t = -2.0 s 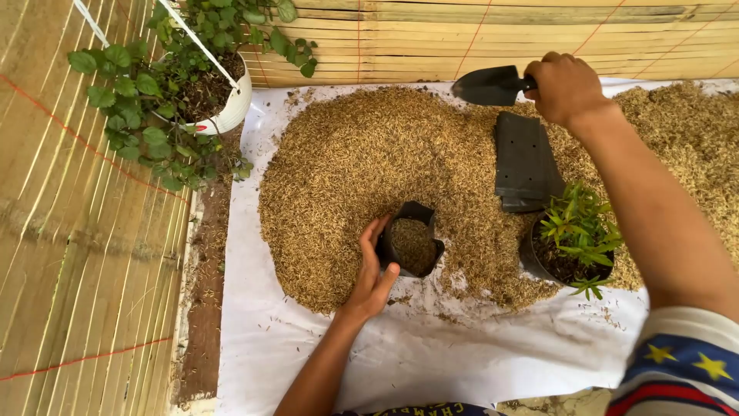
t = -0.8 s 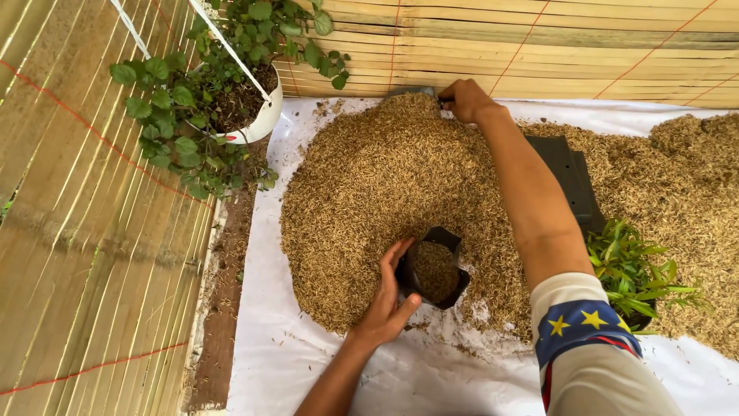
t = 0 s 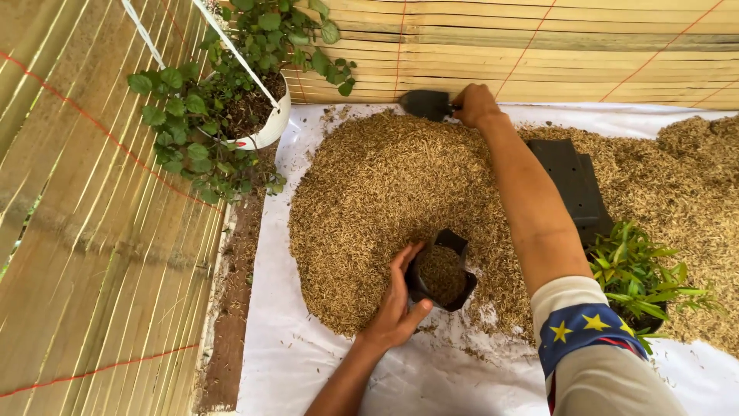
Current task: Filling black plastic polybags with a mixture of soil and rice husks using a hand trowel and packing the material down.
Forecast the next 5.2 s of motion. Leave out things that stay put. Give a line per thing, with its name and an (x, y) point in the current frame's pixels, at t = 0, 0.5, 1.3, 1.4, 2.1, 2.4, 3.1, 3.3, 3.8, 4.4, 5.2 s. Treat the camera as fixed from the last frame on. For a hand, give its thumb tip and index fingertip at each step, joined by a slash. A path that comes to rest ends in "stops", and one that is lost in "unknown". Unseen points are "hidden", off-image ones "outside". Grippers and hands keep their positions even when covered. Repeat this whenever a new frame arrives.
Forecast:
black hand trowel: (432, 105) (393, 101) (369, 108) (360, 111) (426, 123) (474, 185) (473, 264) (501, 255) (498, 213) (462, 235) (477, 244)
left hand: (435, 301)/(418, 247) (434, 302)/(416, 248) (433, 302)/(417, 247) (433, 303)/(417, 247) (433, 306)/(416, 252) (443, 313)/(423, 258) (458, 333)/(417, 254) (455, 329)/(414, 251) (455, 326)/(418, 256) (450, 314)/(424, 256) (430, 270)/(419, 249)
right hand: (455, 118)/(451, 106) (423, 112)/(412, 102) (395, 117)/(385, 104) (384, 118)/(376, 110) (461, 119)/(449, 117) (504, 177)/(489, 179) (518, 261)/(513, 258) (578, 265)/(525, 234) (483, 264)/(473, 228) (451, 245)/(433, 241) (478, 258)/(465, 247)

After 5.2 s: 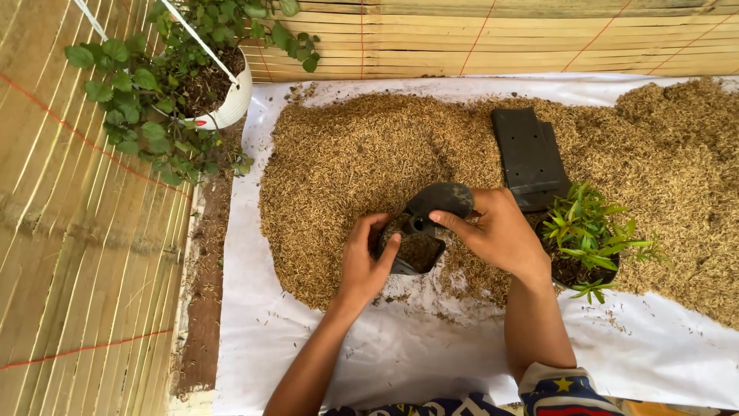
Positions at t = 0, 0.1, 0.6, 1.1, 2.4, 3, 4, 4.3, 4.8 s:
black hand trowel: (436, 203) (436, 203) (444, 199) (443, 206) (430, 206) (418, 200) (451, 222) (461, 216) (451, 206)
left hand: (399, 236)/(388, 218) (394, 225)/(393, 214) (397, 223)/(409, 214) (382, 261)/(395, 254) (387, 263)/(394, 256) (371, 254)/(388, 242) (418, 275)/(417, 274) (420, 276)/(416, 282) (391, 235)/(384, 234)
right hand: (438, 217)/(425, 207) (435, 217)/(423, 205) (443, 213)/(438, 209) (443, 224)/(438, 217) (424, 219)/(426, 230) (410, 213)/(422, 230) (450, 224)/(447, 214) (462, 217)/(466, 203) (452, 209)/(452, 199)

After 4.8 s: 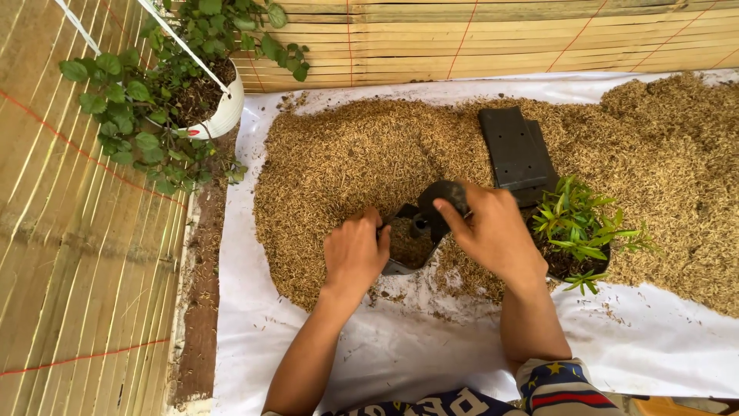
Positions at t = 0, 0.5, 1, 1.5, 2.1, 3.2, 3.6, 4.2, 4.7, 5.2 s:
black hand trowel: (439, 201) (435, 194) (412, 205) (426, 208) (417, 209) (421, 202) (434, 214) (427, 214) (414, 213) (438, 206)
left hand: (383, 234)/(376, 233) (378, 227)/(375, 233) (374, 227)/(373, 232) (381, 242)/(369, 246) (394, 247)/(386, 234) (380, 250)/(379, 240) (381, 250)/(375, 245) (377, 267)/(376, 271) (382, 266)/(387, 261) (380, 270)/(384, 264)
right hand: (439, 204)/(440, 195) (434, 196)/(436, 189) (411, 208)/(409, 197) (427, 209)/(419, 199) (418, 216)/(417, 205) (420, 205)/(424, 191) (438, 219)/(438, 202) (428, 221)/(424, 212) (416, 215)/(411, 204) (438, 207)/(445, 196)

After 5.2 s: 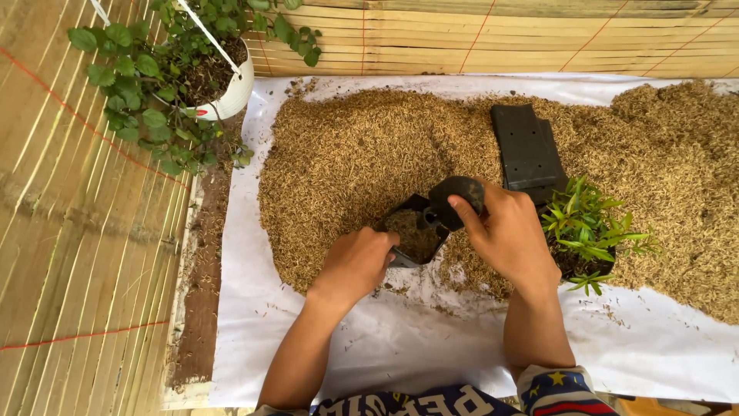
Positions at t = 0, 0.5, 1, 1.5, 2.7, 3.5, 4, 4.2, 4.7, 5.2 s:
black hand trowel: (453, 199) (438, 214) (430, 207) (443, 207) (420, 204) (458, 202) (434, 204) (426, 202) (445, 194) (423, 205)
left hand: (388, 261)/(392, 255) (385, 262)/(391, 261) (371, 256)/(382, 258) (406, 264)/(405, 268) (383, 242)/(385, 238) (391, 265)/(397, 265) (382, 263)/(391, 268) (374, 260)/(384, 263) (377, 257)/(375, 278) (373, 252)/(385, 253)
right hand: (453, 200)/(460, 189) (436, 218)/(438, 216) (429, 214)/(437, 225) (447, 205)/(458, 220) (422, 206)/(423, 211) (457, 202)/(460, 205) (435, 203)/(435, 211) (428, 210)/(422, 213) (446, 196)/(444, 202) (422, 206)/(418, 209)

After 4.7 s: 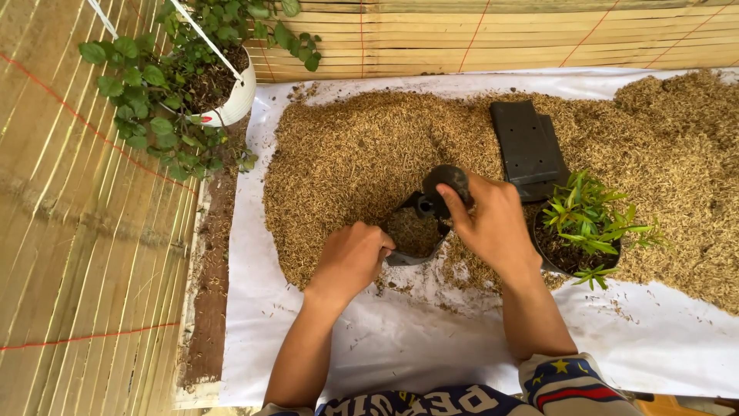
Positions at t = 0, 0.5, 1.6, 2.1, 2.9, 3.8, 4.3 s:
black hand trowel: (442, 188) (420, 200) (453, 191) (447, 208) (440, 190) (423, 190) (445, 178)
left hand: (379, 254)/(377, 274) (374, 249)/(387, 249) (393, 265)/(401, 256) (393, 260)/(398, 261) (392, 261)/(395, 260) (381, 244)/(385, 247) (382, 245)/(385, 246)
right hand: (443, 191)/(442, 197) (419, 201)/(416, 204) (454, 188)/(462, 206) (447, 209)/(453, 224) (436, 189)/(447, 209) (421, 192)/(427, 211) (440, 180)/(446, 192)

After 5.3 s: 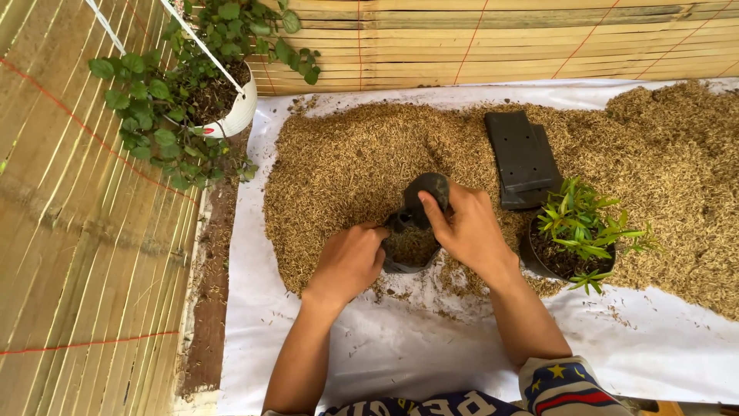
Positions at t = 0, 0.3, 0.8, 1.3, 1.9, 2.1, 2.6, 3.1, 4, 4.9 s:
black hand trowel: (424, 194) (436, 186) (435, 189) (431, 198) (374, 177) (370, 186) (441, 196) (422, 182) (410, 184) (439, 195)
left hand: (375, 256)/(383, 245) (376, 255)/(385, 245) (377, 253)/(383, 242) (397, 249)/(389, 228) (405, 210)/(404, 198) (411, 209)/(408, 213) (396, 249)/(394, 238) (394, 256)/(387, 239) (395, 258)/(388, 239) (392, 254)/(380, 238)
right hand: (418, 195)/(425, 213) (429, 185)/(438, 205) (431, 189)/(436, 205) (424, 199)/(430, 219) (406, 218)/(406, 194) (406, 222)/(398, 193) (469, 210)/(469, 199) (451, 198)/(450, 188) (430, 198)/(429, 191) (479, 198)/(469, 178)

